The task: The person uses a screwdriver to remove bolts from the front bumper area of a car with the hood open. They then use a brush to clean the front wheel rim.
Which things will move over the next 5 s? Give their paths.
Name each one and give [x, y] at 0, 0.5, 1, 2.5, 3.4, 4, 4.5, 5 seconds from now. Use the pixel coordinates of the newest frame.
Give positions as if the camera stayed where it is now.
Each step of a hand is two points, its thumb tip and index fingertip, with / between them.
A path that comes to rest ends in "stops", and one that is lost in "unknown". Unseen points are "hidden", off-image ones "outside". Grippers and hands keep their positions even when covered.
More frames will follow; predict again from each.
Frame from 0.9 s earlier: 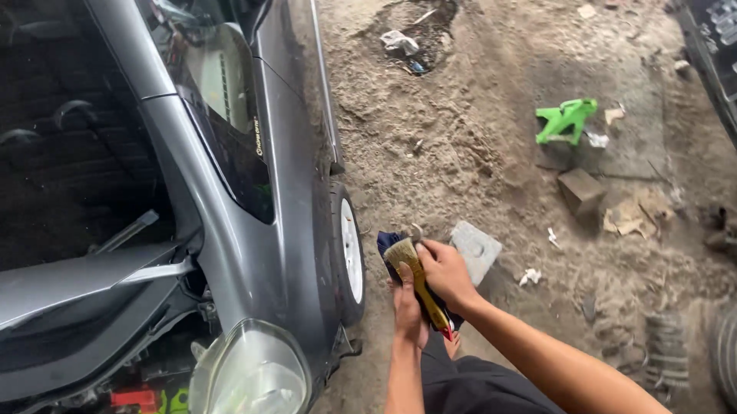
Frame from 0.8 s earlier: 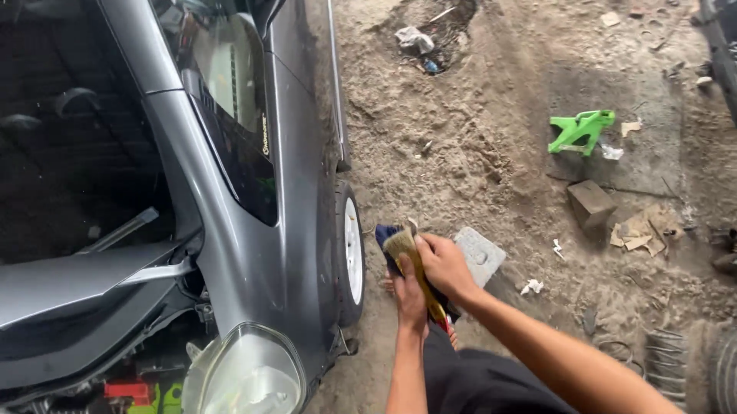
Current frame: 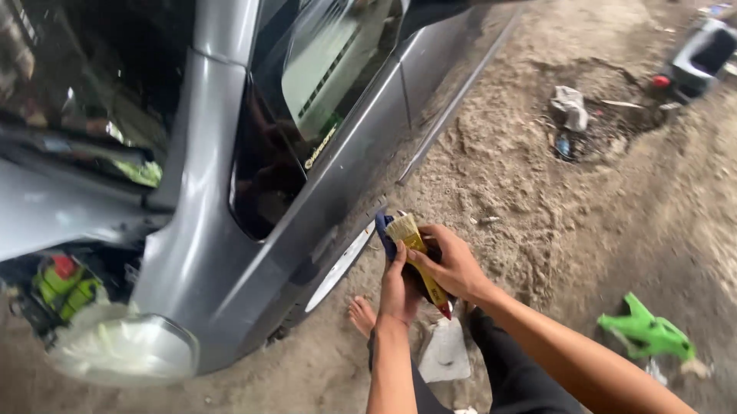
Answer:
yellow paintbrush with red tip: [420, 261] [401, 257] [402, 254] [399, 247] [356, 265] [362, 253] [363, 258] [348, 271]
dark blue cloth: [389, 241] [393, 266] [397, 261] [397, 281] [388, 297] stops
small metal wrench: hidden hidden hidden [418, 257] [353, 303] [348, 292] [342, 294] [339, 294]
left hand: [404, 239]/[413, 240] [387, 243]/[390, 245] [385, 254]/[390, 249] [392, 272]/[394, 270] [352, 315]/[351, 314] [346, 296]/[340, 296] [337, 305]/[337, 303] [340, 299]/[331, 296]
right hand: [410, 255]/[416, 232] [395, 250]/[401, 236] [394, 259]/[390, 247] [388, 259]/[392, 249] [356, 271]/[354, 265] [357, 255]/[356, 249] [360, 254]/[353, 255] [351, 273]/[346, 272]

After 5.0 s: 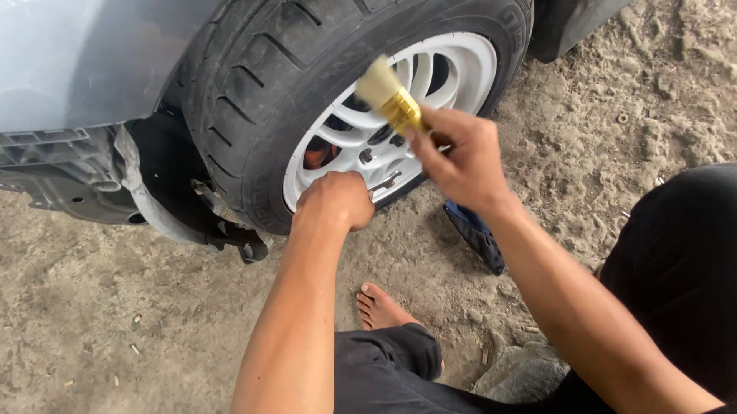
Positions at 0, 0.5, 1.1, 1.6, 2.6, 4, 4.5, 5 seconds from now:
yellow paintbrush with red tip: [408, 117] [453, 83] [471, 87] [465, 121] [429, 170] [342, 196] [334, 192] [371, 140]
small metal wrench: [368, 191] [375, 180] [371, 188] [371, 188] [355, 186] [311, 240] [318, 230] [326, 234]
left hand: [367, 195]/[352, 194] [374, 187]/[359, 187] [355, 201]/[357, 196] [365, 191]/[357, 192] [340, 197]/[341, 199] [322, 247]/[316, 229] [330, 261]/[321, 219] [334, 249]/[323, 225]
right hand: [414, 124]/[402, 118] [458, 105]/[450, 99] [470, 99]/[476, 77] [461, 128]/[458, 131] [428, 192]/[430, 169] [345, 195]/[362, 216] [337, 191]/[360, 217] [377, 138]/[373, 163]

